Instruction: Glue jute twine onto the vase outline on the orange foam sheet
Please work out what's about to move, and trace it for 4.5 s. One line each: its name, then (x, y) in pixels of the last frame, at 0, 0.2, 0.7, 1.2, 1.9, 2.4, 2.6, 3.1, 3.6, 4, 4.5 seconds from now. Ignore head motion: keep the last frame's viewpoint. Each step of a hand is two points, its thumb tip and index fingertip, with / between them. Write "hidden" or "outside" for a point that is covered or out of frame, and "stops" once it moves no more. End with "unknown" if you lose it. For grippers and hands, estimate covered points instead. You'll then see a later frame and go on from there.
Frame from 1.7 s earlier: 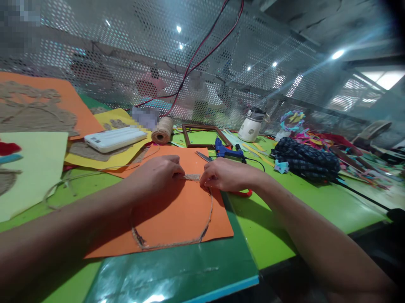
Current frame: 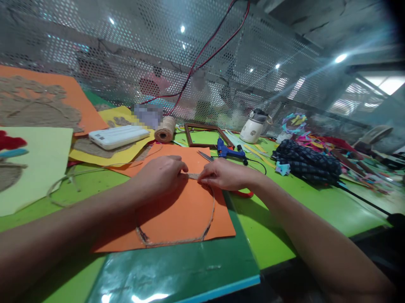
jute twine strand: (193, 177) (193, 177) (192, 177) (191, 177) (187, 177) (188, 176) (187, 177) (186, 176) (181, 178) (177, 177) (175, 177)
left hand: (183, 174)/(185, 175) (184, 174)/(182, 177) (181, 175)/(182, 180) (179, 175)/(179, 181) (173, 176)/(175, 183) (174, 175)/(170, 186) (174, 174)/(170, 183) (171, 176)/(169, 183) (160, 174)/(160, 180) (156, 177)/(157, 181) (154, 176)/(156, 182)
right hand: (206, 182)/(203, 190) (205, 181)/(205, 189) (204, 174)/(202, 177) (204, 180)/(203, 189) (202, 179)/(196, 184) (199, 181)/(199, 187) (200, 181)/(198, 187) (196, 181)/(192, 184) (196, 184)/(194, 187) (194, 180)/(193, 185) (191, 184)/(190, 187)

